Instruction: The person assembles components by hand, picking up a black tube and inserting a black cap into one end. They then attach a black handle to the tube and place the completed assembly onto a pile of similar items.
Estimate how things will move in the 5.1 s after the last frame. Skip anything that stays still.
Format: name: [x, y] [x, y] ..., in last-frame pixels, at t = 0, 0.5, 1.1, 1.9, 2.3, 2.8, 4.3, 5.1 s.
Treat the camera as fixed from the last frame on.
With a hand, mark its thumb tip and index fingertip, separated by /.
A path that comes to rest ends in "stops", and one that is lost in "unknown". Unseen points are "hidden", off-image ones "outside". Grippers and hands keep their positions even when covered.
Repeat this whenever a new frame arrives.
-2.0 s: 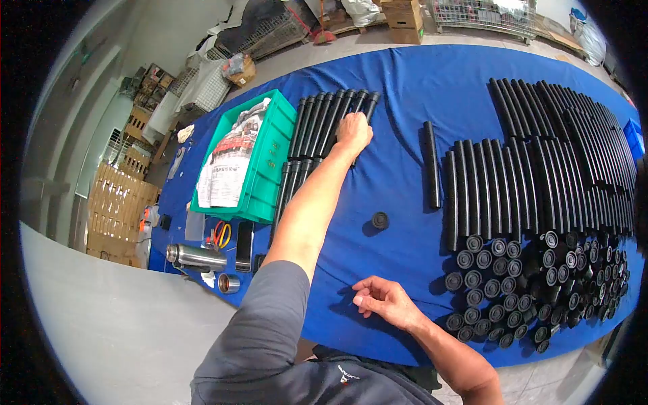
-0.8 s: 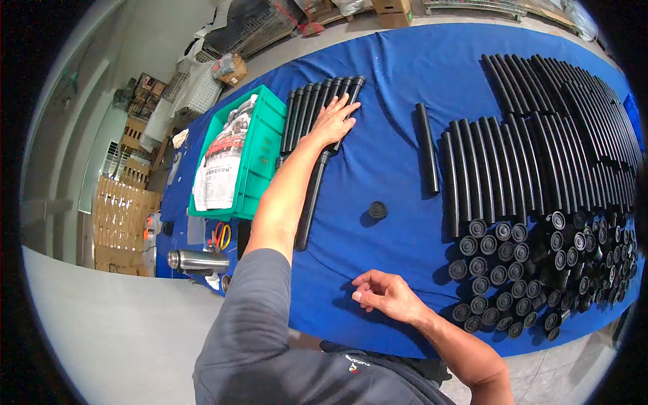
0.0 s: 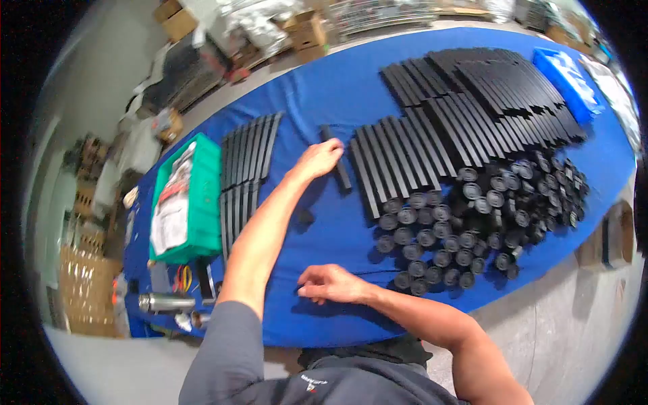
black tube: [336, 159] [289, 168] [287, 284] [289, 249] [295, 255] [293, 249] [299, 303] [299, 301]
left hand: [341, 152]/[337, 146] [294, 155]/[298, 150] [293, 285]/[293, 274] [301, 232]/[287, 213] [307, 231]/[306, 212] [309, 264]/[299, 241] [297, 311]/[286, 296] [289, 312]/[288, 300]
right hand: [298, 293]/[299, 289] [301, 296]/[304, 293] [308, 270]/[324, 284] [310, 264]/[322, 277] [318, 252]/[328, 234] [322, 257]/[323, 232] [310, 317]/[292, 298] [310, 315]/[294, 300]

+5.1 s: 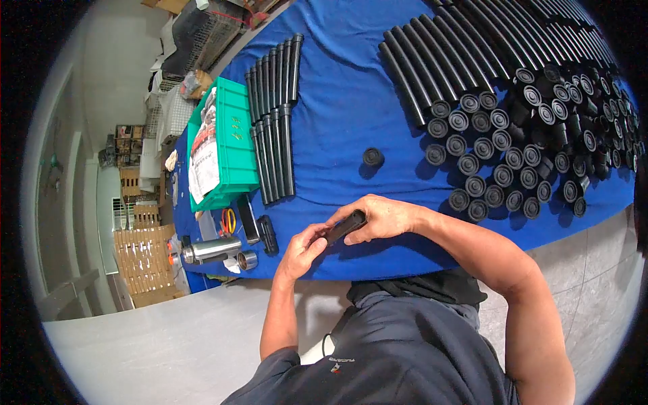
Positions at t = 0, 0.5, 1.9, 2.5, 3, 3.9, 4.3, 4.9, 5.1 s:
black tube: [340, 229] [300, 222] [332, 235] [334, 231] [282, 242] [298, 216] [299, 219] stops
round black cap: [373, 157] [373, 157] [373, 157] [373, 157] [369, 156] [350, 194] [349, 199] stops
left hand: [328, 242]/[329, 229] [309, 235]/[308, 218] [329, 252]/[330, 236] [336, 253]/[328, 237] [291, 248]/[294, 229] [310, 214]/[307, 200] [317, 213]/[313, 202] stops
right hand: [350, 245]/[332, 229] [342, 251]/[331, 216] [345, 244]/[325, 229] [340, 239]/[327, 218] [374, 174]/[354, 148] [348, 206]/[342, 189] [347, 211]/[341, 194] stops

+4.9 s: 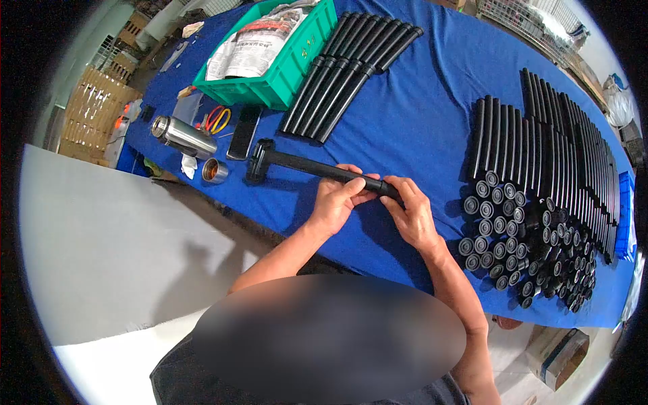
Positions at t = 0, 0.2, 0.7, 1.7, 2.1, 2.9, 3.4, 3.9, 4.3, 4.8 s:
black tube: [329, 172] [328, 172] [339, 184] [342, 182] [343, 184] [346, 179] [345, 180] [343, 180] [349, 179] [340, 178]
round black cap: [389, 189] [389, 191] [396, 193] [394, 199] stops
left hand: [359, 181]/[359, 170] [361, 181]/[359, 171] [338, 188]/[346, 170] [334, 185]/[337, 173] [332, 185]/[335, 173] [334, 180]/[339, 166] stops
right hand: [385, 198]/[388, 179] [385, 200]/[389, 181] [381, 199]/[385, 186] [377, 210]/[383, 189] [379, 205]/[385, 188] [380, 210]/[386, 193] [381, 209]/[387, 195] [378, 209]/[380, 196] [379, 210]/[384, 192] [378, 208]/[381, 198]

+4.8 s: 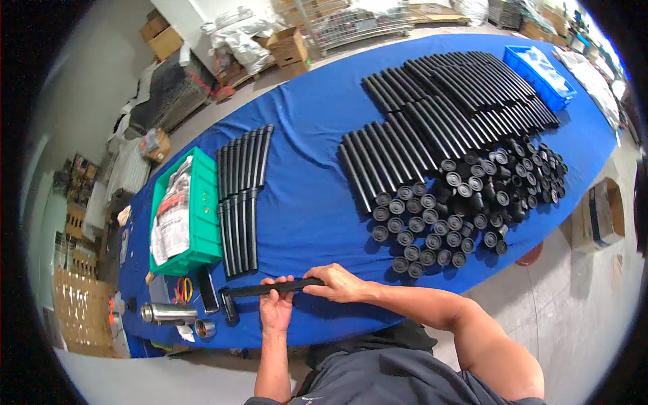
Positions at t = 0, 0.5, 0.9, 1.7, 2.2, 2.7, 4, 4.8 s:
black tube: [271, 289] [272, 285] [273, 285] [272, 284] [282, 282] [280, 282] [263, 231] [266, 226]
round black cap: [314, 282] [313, 280] [315, 282] [314, 278] [319, 275] [317, 276] [262, 192] [266, 189]
left hand: [273, 292]/[270, 281] [271, 287]/[270, 277] [271, 289]/[271, 278] [267, 285]/[271, 274] [267, 285]/[273, 275] [270, 284]/[275, 274] [269, 218]/[258, 214] [314, 213]/[302, 197]
right hand: [307, 291]/[310, 282] [309, 288]/[305, 275] [308, 287]/[305, 274] [307, 286]/[303, 272] [313, 288]/[313, 279] [311, 285]/[308, 272] [308, 286]/[305, 265] [311, 294]/[317, 290]

